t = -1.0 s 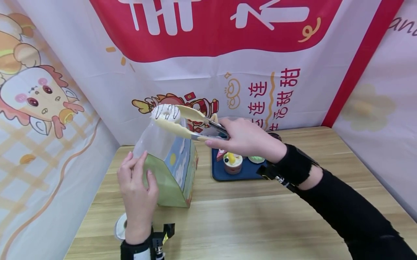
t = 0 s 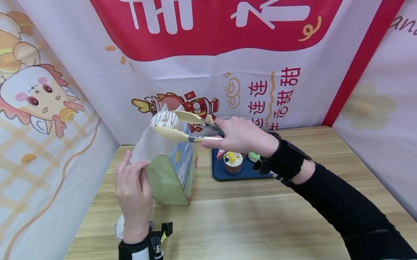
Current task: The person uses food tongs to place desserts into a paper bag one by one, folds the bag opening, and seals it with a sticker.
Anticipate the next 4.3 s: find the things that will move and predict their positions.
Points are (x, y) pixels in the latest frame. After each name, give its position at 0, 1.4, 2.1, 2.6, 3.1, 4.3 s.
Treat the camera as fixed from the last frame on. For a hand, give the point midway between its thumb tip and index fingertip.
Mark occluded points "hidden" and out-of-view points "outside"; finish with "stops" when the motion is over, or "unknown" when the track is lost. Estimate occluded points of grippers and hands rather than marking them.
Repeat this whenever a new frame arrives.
cream-tipped food tongs: (190, 129) (194, 122) (212, 119) (233, 129) (246, 140) (250, 165)
left hand: (142, 164) (154, 163) stops
right hand: (204, 135) (206, 126) (224, 129) (244, 141) (254, 153) (259, 173)

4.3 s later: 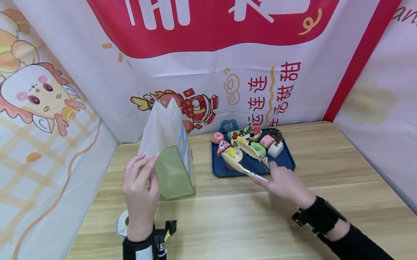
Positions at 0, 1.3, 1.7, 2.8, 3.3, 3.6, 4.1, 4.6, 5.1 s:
cream-tipped food tongs: (250, 162) (248, 168) (246, 169) (244, 167) (242, 162) (241, 158) (237, 150) (234, 141) (230, 132)
round cake with yellow fruit and blueberry: (233, 157) (233, 157) (233, 157) (231, 156) (230, 151) (227, 146) (223, 136) (219, 127) (215, 116)
right hand: (259, 170) (257, 178) (255, 177) (251, 177) (250, 169) (249, 165) (246, 159) (244, 153) (242, 141)

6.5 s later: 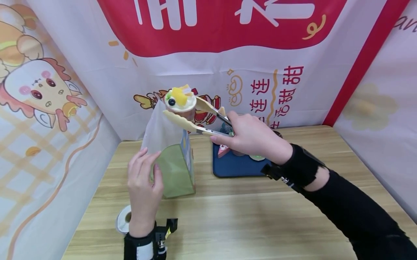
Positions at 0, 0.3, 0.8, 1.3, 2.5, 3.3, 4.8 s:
cream-tipped food tongs: (202, 121) (191, 124) (186, 130) (185, 129) (222, 125) (238, 133) (251, 144)
round cake with yellow fruit and blueberry: (180, 103) (168, 108) (163, 115) (171, 144) hidden hidden hidden
right hand: (217, 134) (206, 134) (200, 138) (201, 138) (230, 137) (247, 141) (257, 151)

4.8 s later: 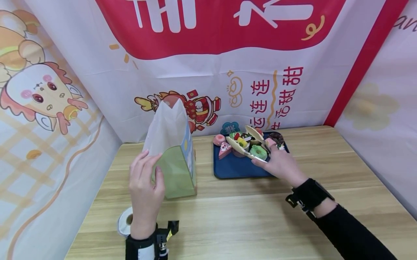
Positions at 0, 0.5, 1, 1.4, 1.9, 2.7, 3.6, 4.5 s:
cream-tipped food tongs: (251, 145) (251, 149) (249, 152) (250, 152) (250, 152) (249, 155) (250, 152) (249, 149)
right hand: (257, 151) (258, 157) (257, 159) (258, 159) (256, 160) (254, 164) (255, 160) (254, 153)

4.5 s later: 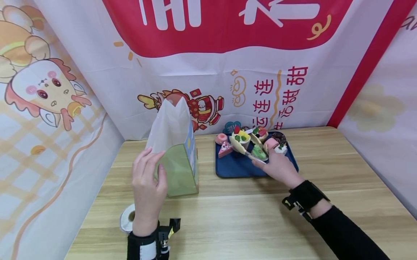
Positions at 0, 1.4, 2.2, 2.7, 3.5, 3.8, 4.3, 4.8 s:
cream-tipped food tongs: (251, 149) (243, 141) (239, 131) (234, 124) (218, 115) (208, 114) (197, 122) (193, 126)
round cake with strawberry, mango and green leaves: (241, 139) (232, 129) (226, 119) (220, 111) (200, 101) (190, 99) (178, 110) (181, 120)
right hand: (257, 152) (250, 149) (249, 141) (246, 135) (231, 130) (222, 126) (210, 133) (208, 135)

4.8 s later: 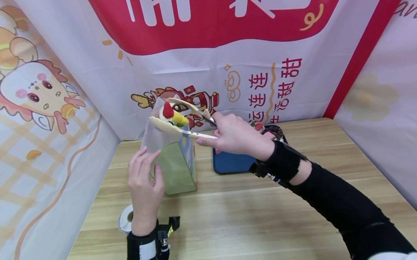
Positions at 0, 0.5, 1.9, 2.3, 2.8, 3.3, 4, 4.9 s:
cream-tipped food tongs: (186, 123) (185, 127) (230, 124) (244, 133) (255, 144) (265, 147) (272, 147) (273, 146)
round cake with strawberry, mango and green leaves: (173, 118) (171, 122) (173, 141) stops
right hand: (202, 133) (199, 133) (241, 137) (252, 143) (265, 154) (272, 157) (279, 158) (280, 158)

